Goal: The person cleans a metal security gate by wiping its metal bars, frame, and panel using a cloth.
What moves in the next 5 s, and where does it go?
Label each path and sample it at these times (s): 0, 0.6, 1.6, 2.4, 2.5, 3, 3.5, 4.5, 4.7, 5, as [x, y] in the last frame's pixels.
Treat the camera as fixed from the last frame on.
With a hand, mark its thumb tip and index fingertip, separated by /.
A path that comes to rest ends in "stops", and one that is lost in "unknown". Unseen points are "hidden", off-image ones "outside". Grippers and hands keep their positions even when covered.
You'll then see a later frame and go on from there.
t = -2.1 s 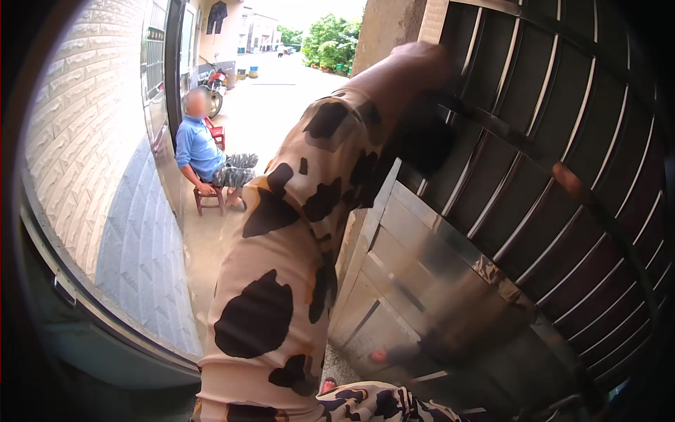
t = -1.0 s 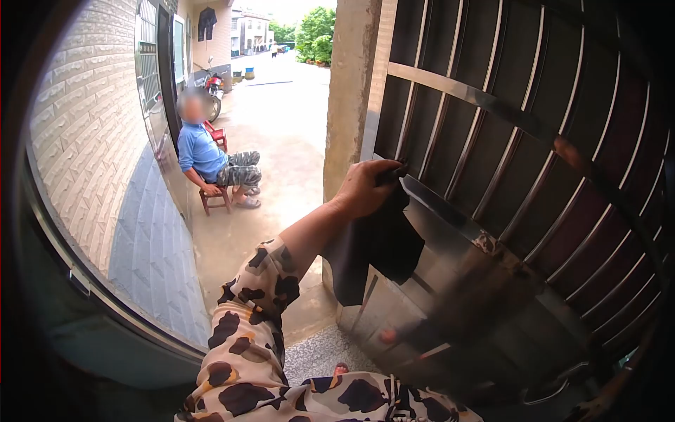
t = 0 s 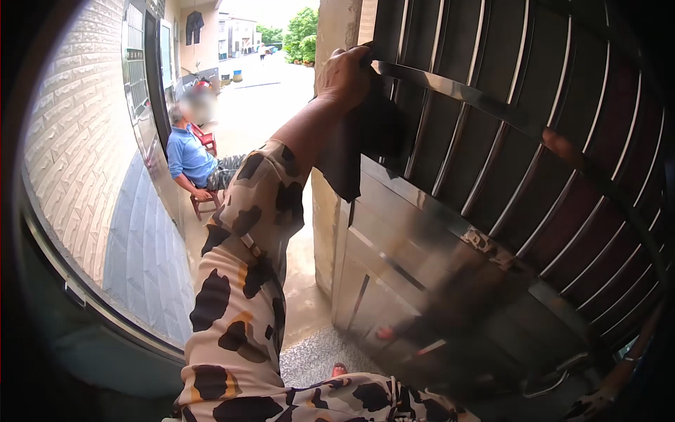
black cloth: [359, 132] [337, 34] [378, 125] [374, 136] [373, 135] [371, 138] [375, 137] [352, 175] [355, 132] [374, 154]
left hand: [367, 63]/[368, 48] outside [382, 73]/[382, 68] [382, 71]/[381, 68] [382, 72]/[381, 68] [382, 75]/[382, 65] [383, 75]/[381, 66] [362, 106]/[367, 79] [374, 65]/[378, 40] [391, 75]/[390, 57]

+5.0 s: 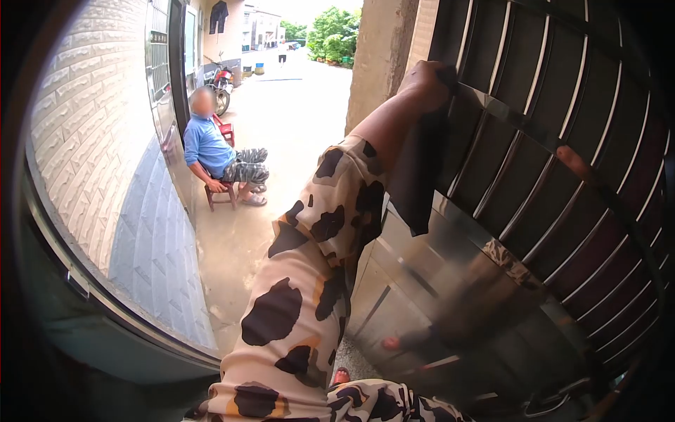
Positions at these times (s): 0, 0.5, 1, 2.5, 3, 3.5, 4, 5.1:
black cloth: [420, 169] [424, 175] [418, 192] [386, 228] [399, 220] [392, 246] [411, 240] [389, 248]
left hand: [446, 90]/[445, 70] [428, 92]/[423, 79] [433, 118]/[436, 97] [404, 174]/[410, 166] [404, 175]/[407, 155] [404, 195]/[413, 185] [426, 198]/[433, 168] [424, 198]/[433, 174]

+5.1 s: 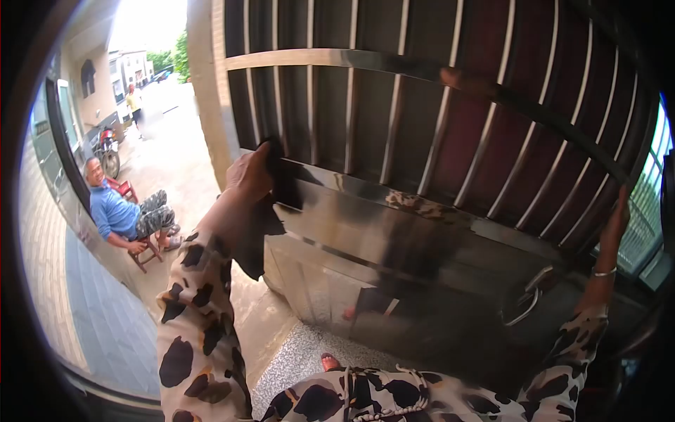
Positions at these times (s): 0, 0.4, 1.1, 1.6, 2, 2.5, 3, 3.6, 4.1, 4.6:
black cloth: [256, 227] [266, 237] [265, 218] [264, 206] [268, 223] [259, 205] [271, 242] [288, 222] [279, 227] [314, 262]
left hand: [266, 169]/[267, 144] [243, 178]/[250, 150] [254, 169]/[254, 153] [256, 162]/[251, 142] [252, 176]/[255, 154] [250, 163]/[247, 140] [262, 187]/[264, 158] [277, 176]/[271, 150] [282, 171]/[289, 141] [292, 212]/[301, 184]

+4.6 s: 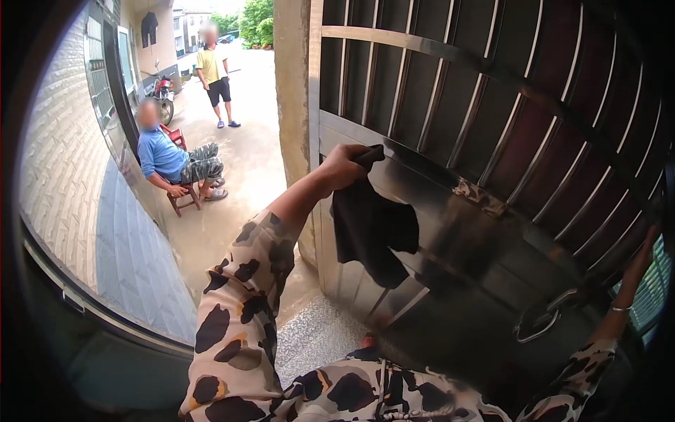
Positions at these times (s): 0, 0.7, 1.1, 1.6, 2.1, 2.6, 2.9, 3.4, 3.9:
black cloth: [371, 225] [383, 218] [374, 210] [395, 263] [401, 215] [408, 257] [419, 219] [416, 246] [411, 249]
left hand: [363, 173]/[375, 151] [384, 159]/[384, 135] [393, 160]/[398, 132] [394, 203]/[403, 178] [406, 152]/[402, 129] [410, 205]/[417, 179] [433, 167]/[443, 137] [435, 179]/[431, 164] [429, 194]/[429, 164]

